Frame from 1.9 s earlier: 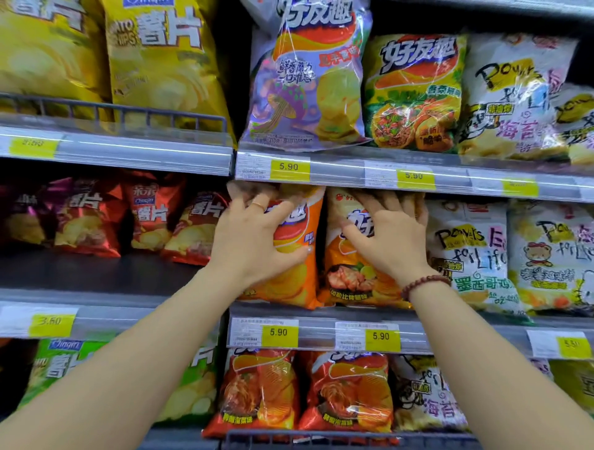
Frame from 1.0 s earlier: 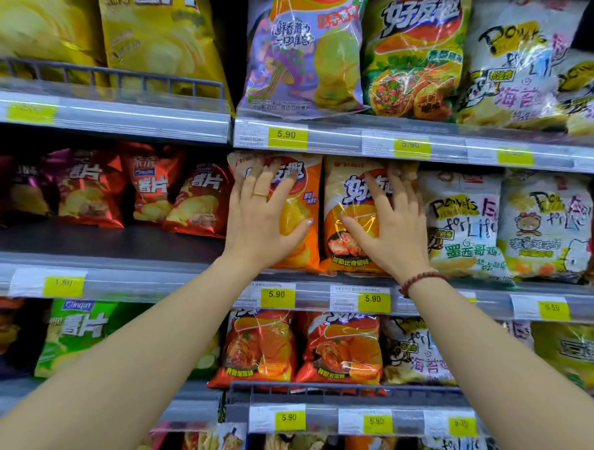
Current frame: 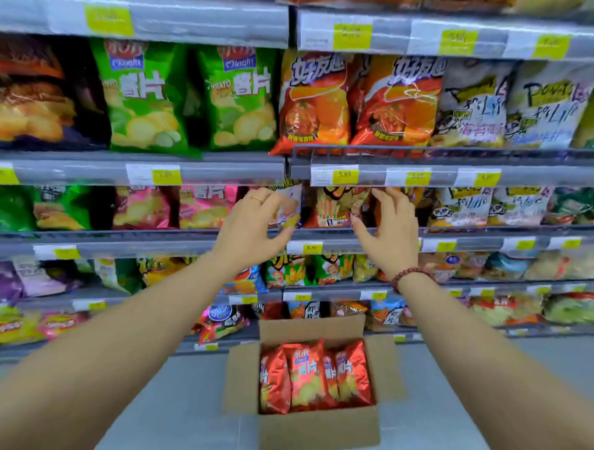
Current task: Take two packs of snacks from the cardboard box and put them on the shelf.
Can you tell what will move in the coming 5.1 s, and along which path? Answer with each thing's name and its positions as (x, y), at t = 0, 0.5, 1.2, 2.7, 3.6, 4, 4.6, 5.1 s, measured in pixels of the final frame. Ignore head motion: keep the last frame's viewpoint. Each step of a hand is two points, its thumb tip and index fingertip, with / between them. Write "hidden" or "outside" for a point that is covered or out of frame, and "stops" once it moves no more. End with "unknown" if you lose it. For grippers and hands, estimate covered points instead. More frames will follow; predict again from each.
red potato chip bag: (275, 380) (275, 380) (275, 379) (268, 356) outside outside outside outside
red potato chip bag: (308, 374) (308, 374) (304, 374) (311, 350) outside outside outside outside
left hand: (291, 227)/(285, 204) (268, 357)/(255, 347) (293, 384)/(266, 378) (261, 355)/(263, 350) outside outside outside outside
right hand: (354, 214)/(372, 191) (322, 350)/(335, 342) (303, 385)/(314, 376) (311, 366)/(312, 351) (213, 46)/(228, 6) outside outside outside

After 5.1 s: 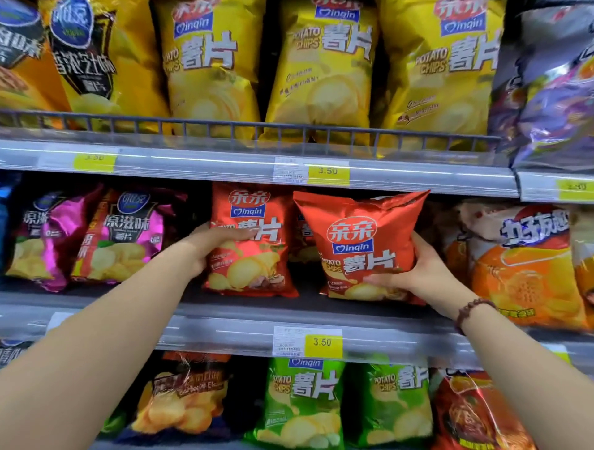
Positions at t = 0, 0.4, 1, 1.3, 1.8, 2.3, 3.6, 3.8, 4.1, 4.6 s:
red potato chip bag: (249, 241) (250, 243) (245, 238) (241, 237) (239, 233) (228, 232) stops
red potato chip bag: (360, 247) (343, 245) (313, 239) (307, 235) (311, 235) (323, 235) stops
left hand: (256, 239)/(252, 225) (254, 228)/(254, 230) (244, 221)/(243, 226) (240, 221)/(233, 226) (247, 219)/(234, 227) (230, 234)/(228, 237) outside outside outside outside
right hand: (367, 283)/(379, 236) (345, 272)/(350, 239) (316, 251)/(316, 239) (306, 244)/(312, 232) (314, 246)/(323, 241) (345, 259)/(348, 265) outside outside outside outside

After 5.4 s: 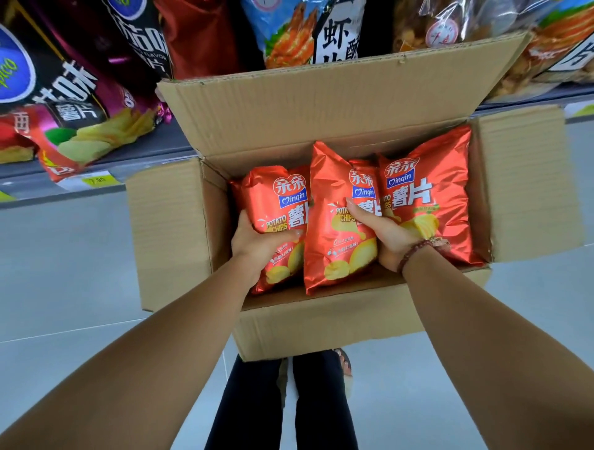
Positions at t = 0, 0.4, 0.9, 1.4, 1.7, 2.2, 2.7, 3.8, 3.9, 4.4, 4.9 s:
red potato chip bag: (277, 225) (254, 222) hidden hidden hidden hidden hidden hidden hidden hidden hidden
left hand: (307, 228)/(266, 209) (295, 246)/(254, 202) unknown
right hand: (341, 203)/(346, 204) (372, 209)/(348, 204) unknown

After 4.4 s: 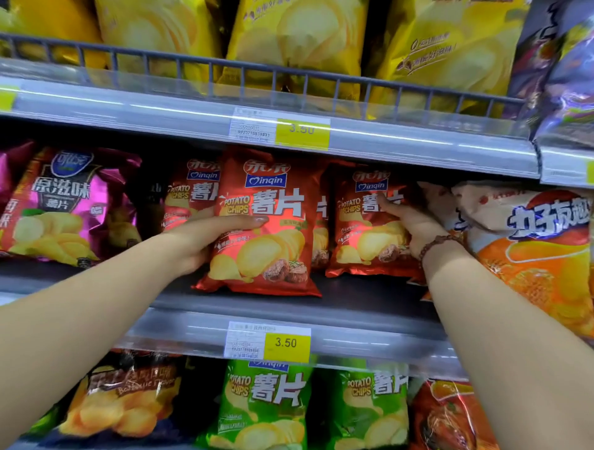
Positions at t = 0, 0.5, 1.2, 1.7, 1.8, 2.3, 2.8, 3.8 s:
red potato chip bag: (265, 223) (285, 226) (377, 237) (378, 236) (378, 235) (401, 220) stops
left hand: (266, 229)/(266, 211) (288, 229)/(283, 214) (391, 228)/(361, 223) (387, 236)/(346, 239) (383, 240)/(347, 242) (444, 295)/(434, 304) outside outside
right hand: (370, 192)/(372, 204) (365, 194)/(373, 221) (399, 211)/(406, 218) (399, 216)/(408, 240) (400, 229)/(419, 247) (494, 312)/(477, 310) outside outside

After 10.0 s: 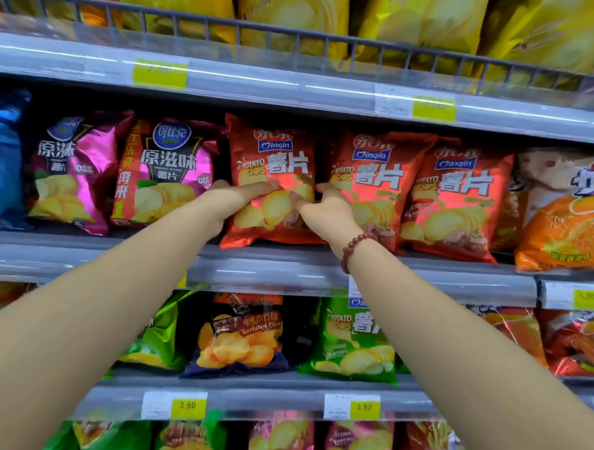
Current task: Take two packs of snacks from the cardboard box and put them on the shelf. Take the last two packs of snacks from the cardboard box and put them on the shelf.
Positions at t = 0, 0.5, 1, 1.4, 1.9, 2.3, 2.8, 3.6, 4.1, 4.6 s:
left hand: (281, 177)/(254, 188) (296, 176)/(252, 189) (535, 388)/(521, 394) outside outside outside outside outside outside outside
right hand: (292, 191)/(311, 186) (427, 241)/(429, 232) (577, 398)/(592, 396) outside outside outside outside outside outside outside

